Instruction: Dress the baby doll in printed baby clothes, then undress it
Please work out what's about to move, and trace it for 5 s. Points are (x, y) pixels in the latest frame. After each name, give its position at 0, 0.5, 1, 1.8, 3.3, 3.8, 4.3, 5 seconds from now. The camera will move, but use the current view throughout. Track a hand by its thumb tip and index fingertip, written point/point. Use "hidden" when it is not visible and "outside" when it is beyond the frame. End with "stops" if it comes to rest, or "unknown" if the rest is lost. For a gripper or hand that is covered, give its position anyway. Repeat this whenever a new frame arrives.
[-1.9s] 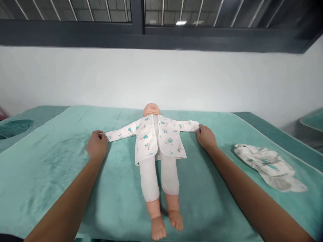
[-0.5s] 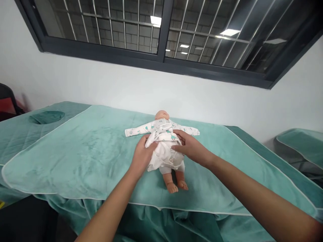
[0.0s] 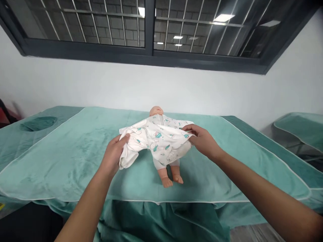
white printed baby pants: (159, 141) (164, 145) (182, 148) (188, 165) (182, 173) (179, 174) (176, 167) (177, 190)
left hand: (133, 135)/(133, 138) (175, 165)/(179, 155) (167, 108)/(166, 115) (174, 117)/(176, 123) (179, 157)/(175, 144) (180, 164)/(177, 152) (174, 151)/(175, 148) (185, 177)/(187, 175)
right hand: (188, 138)/(181, 133) (185, 134)/(181, 128) (203, 155)/(190, 148) (193, 152)/(191, 160) (189, 139)/(171, 142) (193, 141)/(172, 145) (187, 147)/(173, 151) (184, 178)/(176, 178)

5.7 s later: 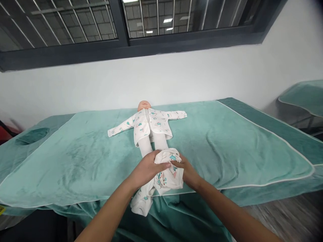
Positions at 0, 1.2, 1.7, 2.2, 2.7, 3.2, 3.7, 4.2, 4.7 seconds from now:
white printed baby pants: (163, 176) (159, 168) (158, 156) (154, 148) (150, 153) (152, 155) (152, 156) (154, 161) (154, 160)
left hand: (172, 162)/(172, 155) (161, 155)/(163, 148) (157, 141)/(160, 136) (145, 126)/(149, 125) (144, 127)/(149, 130) (152, 138)/(155, 139) (146, 134)/(150, 136) (146, 136)/(149, 133) (146, 136)/(149, 133)
right hand: (169, 160)/(165, 153) (170, 157)/(166, 149) (171, 146)/(169, 140) (174, 136)/(168, 136) (149, 138)/(151, 136) (150, 127)/(148, 129) (148, 137)/(145, 139) (148, 150)/(146, 148) (149, 153)/(147, 150)

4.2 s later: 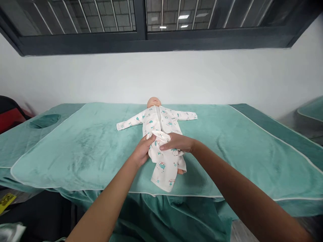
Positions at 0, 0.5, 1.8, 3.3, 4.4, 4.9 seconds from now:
white printed baby pants: (165, 160) (165, 160) (164, 158) (164, 155) (171, 169) (174, 181)
left hand: (158, 134)/(161, 132) (158, 134)/(160, 132) (159, 133)/(161, 133) (162, 136)/(162, 134) (165, 154)/(165, 149) (165, 173)/(163, 167)
right hand: (161, 149)/(157, 146) (161, 152)/(158, 148) (165, 152)/(161, 150) (164, 150)/(156, 143) (163, 158)/(165, 154) (166, 169)/(166, 164)

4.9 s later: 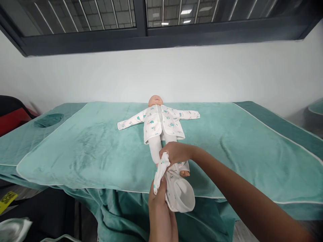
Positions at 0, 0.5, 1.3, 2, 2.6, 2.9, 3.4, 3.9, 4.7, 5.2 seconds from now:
white printed baby pants: (174, 182) (168, 181) (161, 167) (161, 161) (161, 156) (161, 157) (159, 155) (160, 154) (166, 157) (166, 157)
white printed baby shirt: (162, 122) (162, 122) (162, 122) (162, 122) (162, 122) (162, 122) (162, 122) (162, 122) (155, 118) (153, 122)
left hand: (165, 174)/(164, 167) (160, 176)/(157, 172) (153, 158)/(151, 159) (147, 149)/(146, 148) (141, 133)/(140, 143) (146, 145)/(147, 147) (145, 136)/(141, 139) (145, 136)/(144, 140) (154, 134)/(154, 127) (125, 129)/(125, 131)
right hand: (166, 169)/(167, 164) (163, 171)/(167, 166) (162, 168)/(164, 158) (160, 158)/(160, 153) (161, 149)/(165, 146) (161, 145)/(166, 146) (159, 144)/(164, 146) (161, 143)/(163, 144) (164, 129)/(166, 129) (194, 120)/(195, 125)

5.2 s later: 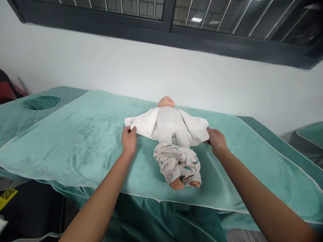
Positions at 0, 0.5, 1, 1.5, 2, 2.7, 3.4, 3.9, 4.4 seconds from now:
white printed baby pants: (177, 163) (177, 163) (176, 168) (179, 162) (178, 162) (178, 162) (174, 151) (172, 154) (173, 154)
white printed baby shirt: (168, 124) (168, 117) stops
left hand: (136, 128)/(135, 129) (158, 149)/(160, 150) (159, 154)/(162, 152) (160, 155)/(163, 156) (159, 154)/(158, 155) (165, 152)/(162, 152) (157, 122)/(153, 128) (159, 122)/(156, 123) (159, 122)/(157, 124)
right hand: (208, 128)/(207, 134) (186, 148)/(188, 151) (182, 165)/(181, 164) (189, 144)/(192, 146) (184, 143)/(181, 129) (182, 143)/(181, 127) (188, 130)/(181, 126) (183, 124)/(184, 128) (184, 125)/(183, 128)

